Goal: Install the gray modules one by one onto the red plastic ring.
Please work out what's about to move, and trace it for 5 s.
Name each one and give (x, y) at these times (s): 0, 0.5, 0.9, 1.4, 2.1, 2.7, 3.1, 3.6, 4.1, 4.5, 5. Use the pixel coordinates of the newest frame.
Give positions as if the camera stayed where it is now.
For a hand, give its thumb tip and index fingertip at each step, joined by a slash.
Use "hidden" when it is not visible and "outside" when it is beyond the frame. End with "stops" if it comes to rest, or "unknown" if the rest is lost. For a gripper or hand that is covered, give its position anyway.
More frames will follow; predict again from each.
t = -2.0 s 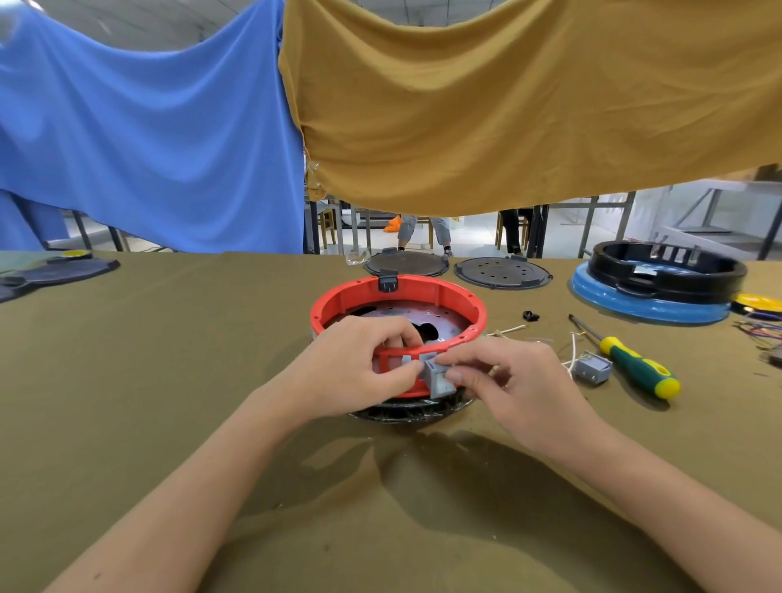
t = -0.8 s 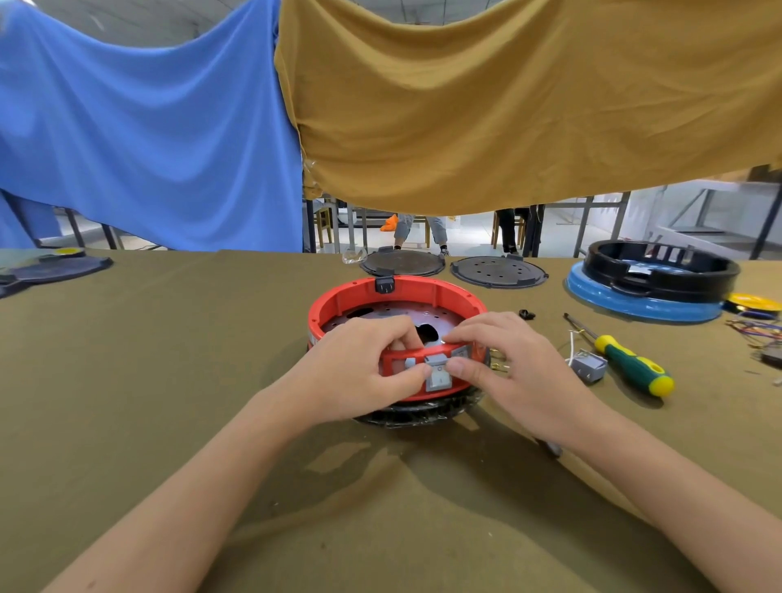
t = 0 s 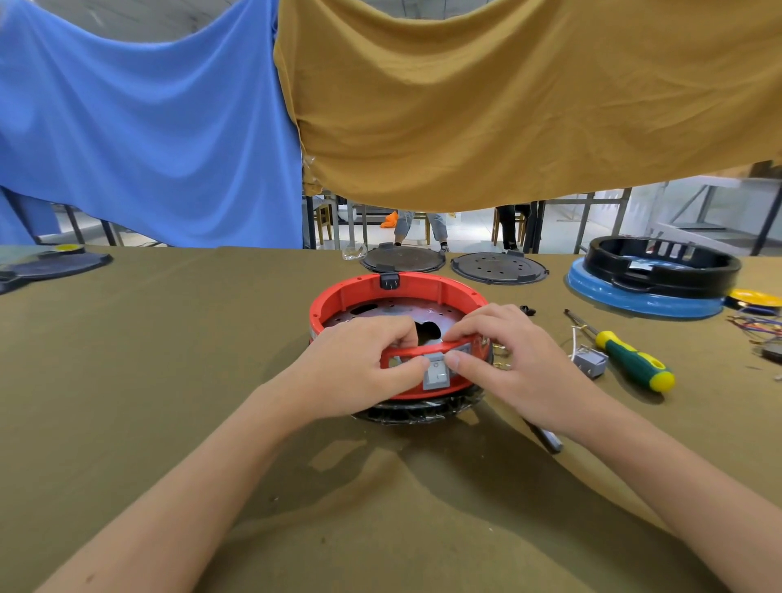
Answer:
gray switch module: (435, 372) (436, 371) (437, 371) (434, 369) (432, 367) (432, 367) (434, 366) (436, 363) (441, 360) (454, 355) (456, 353)
gray switch module: (590, 362) (590, 362) (590, 362) (590, 362) (590, 362) (590, 362) (590, 362) (593, 338) (596, 318) (586, 293) (471, 327)
left hand: (426, 357)/(402, 364) (431, 354)/(400, 362) (429, 357)/(397, 366) (426, 351)/(398, 365) (418, 379)/(387, 372) (429, 357)/(390, 369) (424, 352)/(395, 370) (401, 352)/(394, 365) (405, 347)/(421, 350) (406, 352)/(417, 346) (411, 350)/(423, 346)
right hand: (446, 354)/(440, 339) (446, 351)/(437, 340) (448, 351)/(435, 338) (445, 351)/(436, 343) (442, 375)/(437, 344) (443, 351)/(438, 345) (445, 351)/(438, 335) (584, 346)/(579, 320) (587, 327)/(595, 305) (548, 290)/(564, 271) (457, 351)/(457, 311)

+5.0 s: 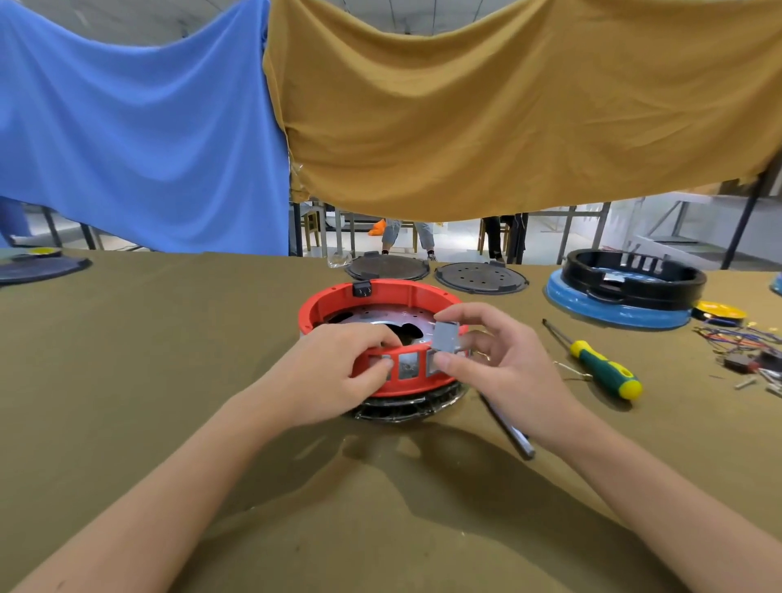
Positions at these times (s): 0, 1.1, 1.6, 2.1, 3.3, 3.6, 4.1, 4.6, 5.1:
gray switch module: (445, 337) (420, 325) (422, 320) (431, 345) (424, 367) (428, 369) (424, 374) stops
left hand: (390, 359)/(403, 355) (420, 346)/(417, 321) (420, 344)/(422, 308) (394, 354)/(400, 354) (402, 354)/(408, 352) (411, 362)/(411, 358) (415, 364)/(410, 363) (417, 360)/(403, 370) (408, 360)/(400, 369)
right hand: (435, 360)/(435, 321) (427, 347)/(420, 325) (432, 340)/(428, 305) (428, 361)/(431, 334) (406, 388)/(423, 352) (406, 390)/(428, 357) (420, 366)/(422, 354) (435, 360)/(423, 344) (435, 357)/(421, 344)

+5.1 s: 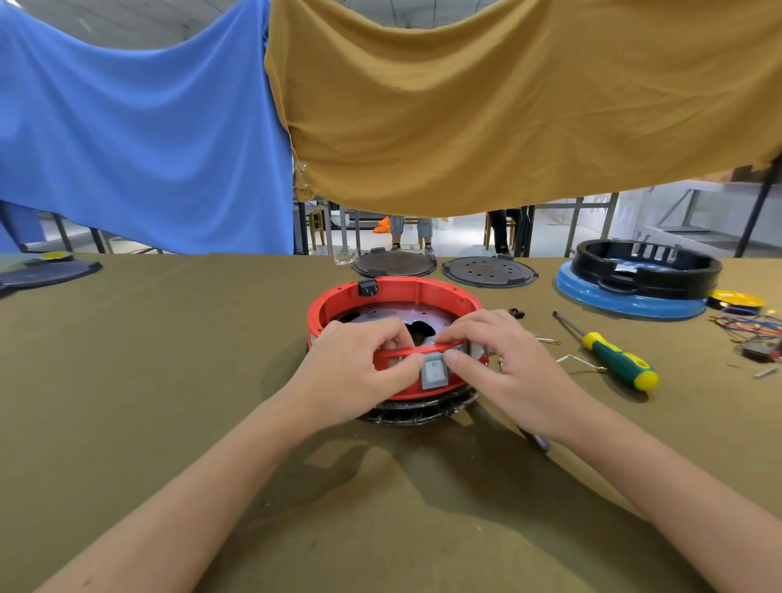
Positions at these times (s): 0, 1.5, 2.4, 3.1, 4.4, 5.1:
left hand: (419, 354)/(411, 364) (422, 362)/(409, 366) (414, 362)/(398, 368) (415, 361)/(394, 366) stops
right hand: (445, 350)/(431, 338) (444, 352)/(426, 335) (435, 358)/(416, 341) (436, 353)/(416, 345) stops

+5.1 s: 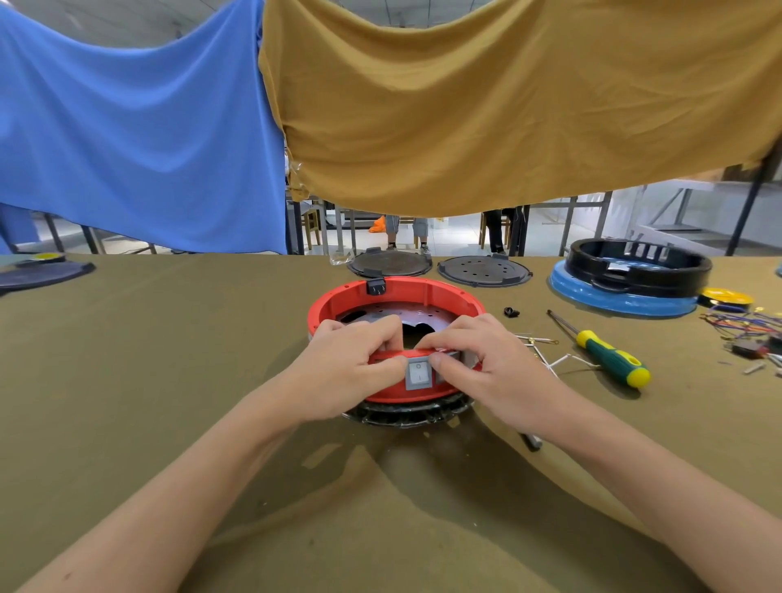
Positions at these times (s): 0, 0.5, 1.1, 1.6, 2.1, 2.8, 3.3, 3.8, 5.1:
gray switch module: (418, 373) (417, 372) (417, 371) (416, 371) (421, 360) (428, 359) (435, 356) hidden hidden
gray switch module: hidden hidden hidden hidden (535, 405) (467, 325) (455, 326) (443, 338) (430, 363)
left hand: (406, 356)/(387, 365) (406, 383)/(389, 368) (406, 366)/(386, 372) (405, 364)/(387, 371) (401, 351)/(397, 346) (386, 350)/(390, 361) (413, 354)/(418, 323) (435, 364)/(441, 311) (386, 351)/(400, 346)
right hand: (428, 349)/(407, 345) (431, 370)/(415, 341) (430, 362)/(415, 340) (429, 352)/(410, 332) (504, 369)/(514, 374) (475, 336)/(458, 308) (463, 335)/(438, 313) (451, 351)/(430, 322) (441, 357)/(430, 346)

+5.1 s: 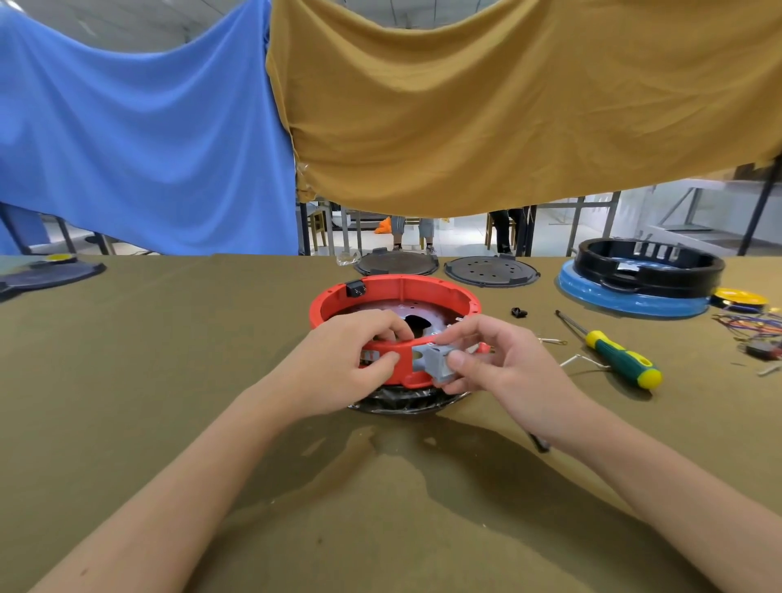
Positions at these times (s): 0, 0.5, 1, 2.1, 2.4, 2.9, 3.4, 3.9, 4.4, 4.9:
left hand: (394, 351)/(408, 346) (399, 353)/(414, 346) (414, 359)/(418, 348) (427, 358)/(421, 352) (426, 359)/(417, 354) (421, 358)/(417, 355) (421, 357)/(415, 356) (425, 357)/(417, 355) (425, 355)/(415, 355) (417, 355)/(413, 357)
right hand: (450, 357)/(438, 345) (444, 361)/(430, 351) (440, 356)/(433, 350) (438, 352)/(438, 320) (432, 352)/(428, 334) (442, 349)/(425, 330) (440, 345)/(428, 335) stops

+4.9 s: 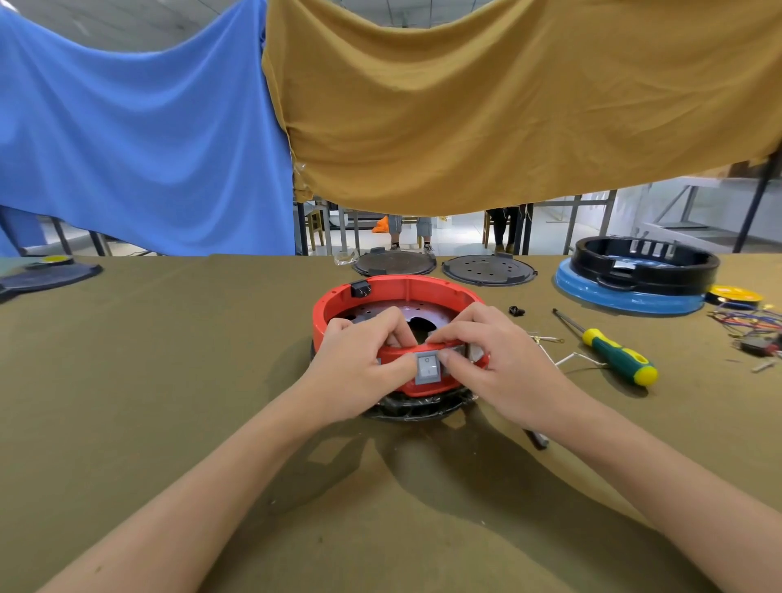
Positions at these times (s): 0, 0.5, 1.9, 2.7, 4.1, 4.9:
red plastic ring housing: (401, 342) (402, 343) (402, 341) (403, 342) (403, 365) (412, 331)
gray switch module: hidden hidden (474, 355) (468, 351) (404, 409) (411, 422)
gray switch module: hidden (452, 356) (453, 357) (443, 362) (368, 407) (373, 418)
gray switch module: (428, 368) (426, 366) (425, 364) (413, 367) (338, 397) (339, 403)
left hand: (416, 354)/(412, 356) (415, 368)/(413, 355) (429, 369)/(416, 350) (414, 364)/(403, 352) (315, 341)/(327, 294) (323, 315)/(339, 262)
right hand: (439, 347)/(423, 336) (438, 359)/(423, 337) (431, 365)/(425, 336) (453, 368)/(441, 328) (467, 323)/(464, 298) (489, 306)/(503, 248)

